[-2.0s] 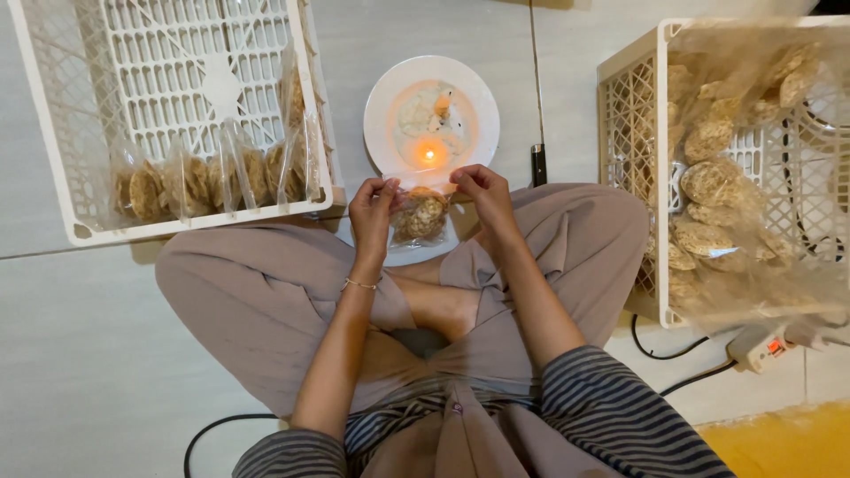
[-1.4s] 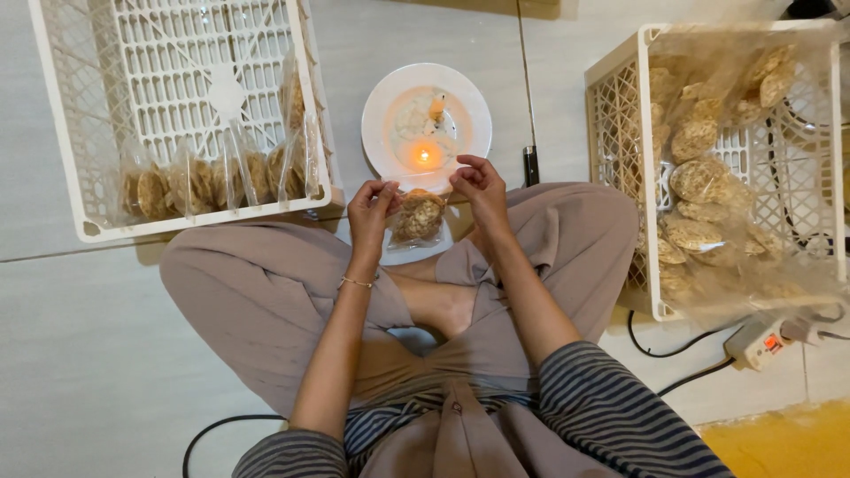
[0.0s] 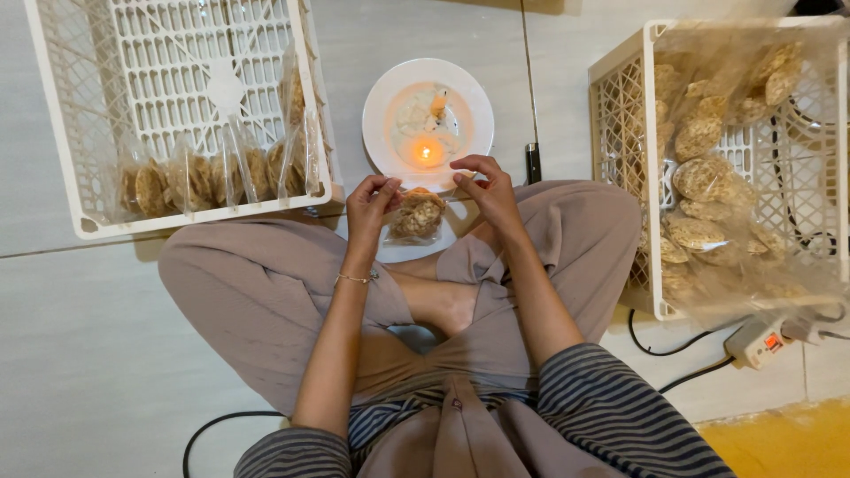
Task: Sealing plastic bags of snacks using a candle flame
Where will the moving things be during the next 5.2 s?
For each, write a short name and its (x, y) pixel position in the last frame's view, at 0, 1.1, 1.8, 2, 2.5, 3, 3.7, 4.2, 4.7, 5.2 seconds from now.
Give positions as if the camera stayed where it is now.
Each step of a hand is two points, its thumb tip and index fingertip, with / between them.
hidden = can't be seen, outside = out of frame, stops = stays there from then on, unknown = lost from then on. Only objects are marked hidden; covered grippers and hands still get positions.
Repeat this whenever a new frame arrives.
left hand: (396, 180)/(397, 183) (396, 180)/(396, 183) (397, 180)/(396, 183) (396, 180)/(396, 182) (396, 177)/(396, 177) (400, 179)/(399, 179) (407, 182)/(405, 183) (414, 187)/(412, 186) stops
right hand: (450, 176)/(452, 161) (454, 171)/(463, 147) (467, 161)/(464, 158) (471, 158)/(474, 170) (444, 180)/(446, 178) (444, 176)/(447, 167) (439, 184)/(440, 173) (439, 193)/(441, 184) (438, 191)/(440, 183) (430, 195)/(433, 183)

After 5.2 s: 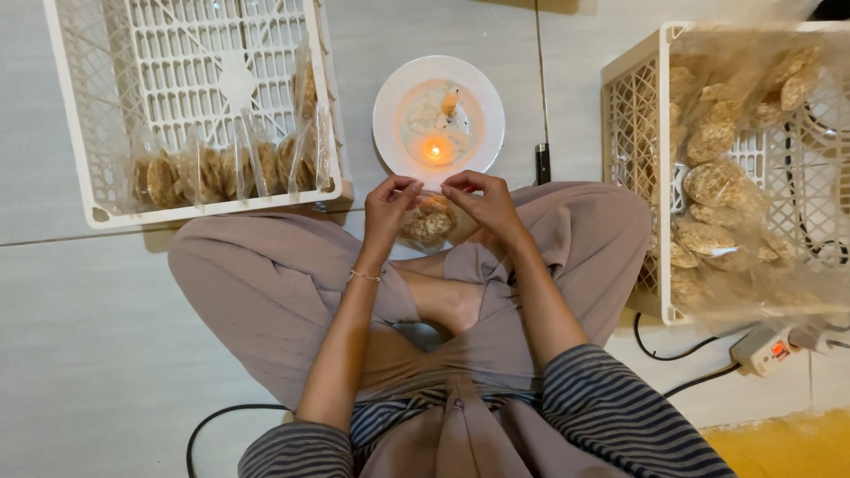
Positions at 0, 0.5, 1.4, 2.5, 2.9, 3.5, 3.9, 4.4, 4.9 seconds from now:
left hand: (421, 182)/(419, 182) (429, 181)/(427, 176) (398, 170)/(400, 169) (392, 165)/(390, 168) (392, 167)/(391, 171) (391, 165)/(391, 169) (393, 164)/(392, 170) (398, 163)/(398, 169) (403, 164)/(403, 168)
right hand: (437, 191)/(440, 180) (440, 190)/(438, 184) (453, 174)/(449, 179) (447, 163)/(450, 165) (447, 163)/(451, 166) (448, 162)/(451, 164) (449, 161)/(453, 164) (455, 165)/(458, 166) (458, 167)/(464, 173)

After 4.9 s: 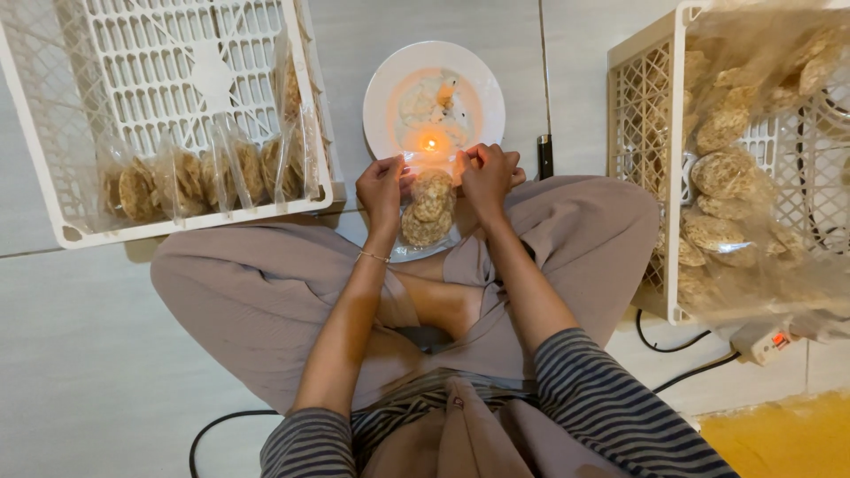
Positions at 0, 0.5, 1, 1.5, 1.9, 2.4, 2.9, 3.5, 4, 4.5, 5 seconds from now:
clear plastic bag of round snacks: (428, 206) (421, 206) (410, 211) (413, 215) (417, 219) (418, 219) (418, 219) (419, 218) (419, 212) stops
left hand: (402, 156)/(402, 160) (401, 164)/(401, 164) (383, 167)/(383, 165) (399, 170)/(399, 168) (409, 174)/(408, 172) (410, 174)/(410, 172) (412, 176)/(412, 173) (410, 173)/(410, 171) (394, 163)/(394, 164) stops
right hand: (459, 157)/(466, 164) (458, 165)/(462, 157) (456, 177)/(455, 166) (442, 188)/(445, 178) (443, 190)/(447, 164) (443, 189)/(446, 161) (441, 187)/(443, 162) (441, 179)/(444, 170) (453, 165)/(453, 172) (453, 161)/(455, 166) (451, 159)/(457, 164)

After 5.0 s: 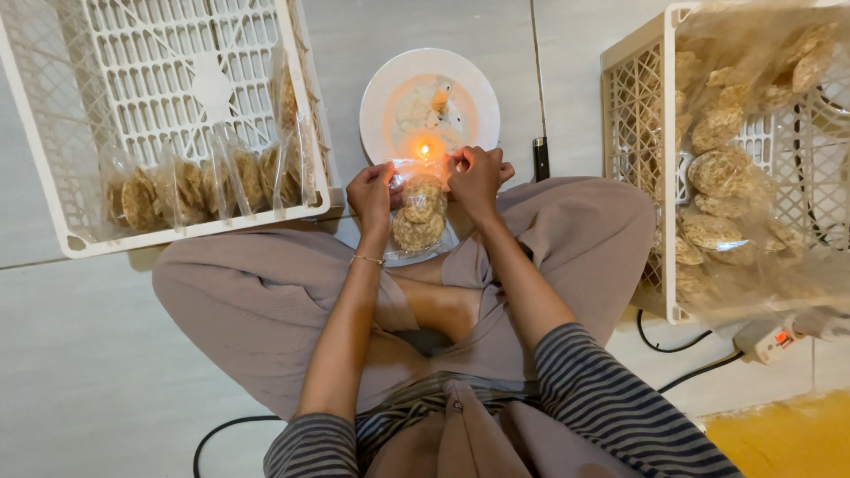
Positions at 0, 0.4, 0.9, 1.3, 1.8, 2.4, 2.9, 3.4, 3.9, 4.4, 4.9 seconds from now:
clear plastic bag of round snacks: (420, 210) (419, 210) (419, 207) (424, 209) (424, 209) (424, 211) (425, 217) (418, 221) (423, 226) stops
left hand: (392, 164)/(391, 166) (390, 164)/(390, 166) (391, 162)/(392, 164) (398, 162)/(399, 165) (397, 163)/(398, 165) (402, 168)/(402, 170) (406, 174)/(405, 173) (398, 179)/(399, 177) (414, 180)/(410, 178) (418, 182)/(416, 179) (425, 184)/(421, 181)
right hand: (448, 163)/(453, 168) (446, 161)/(452, 171) (448, 160)/(453, 166) (455, 163)/(459, 171) (452, 161)/(458, 170) (460, 168)/(462, 174) (444, 176)/(449, 172) (446, 186)/(447, 175) (439, 193)/(442, 180) (441, 197)/(444, 164) (436, 191)/(436, 174)

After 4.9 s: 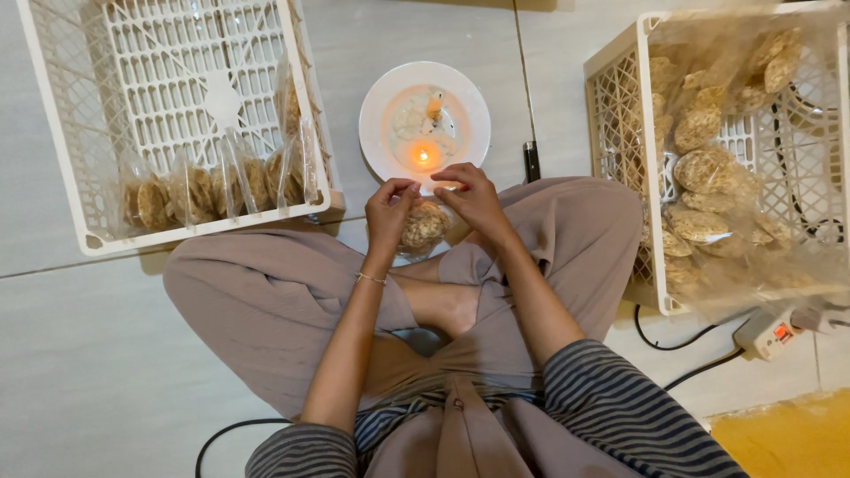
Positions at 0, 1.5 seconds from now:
left hand: (420, 185)/(417, 182) (403, 165)/(401, 166)
right hand: (431, 191)/(432, 175) (450, 163)/(449, 169)

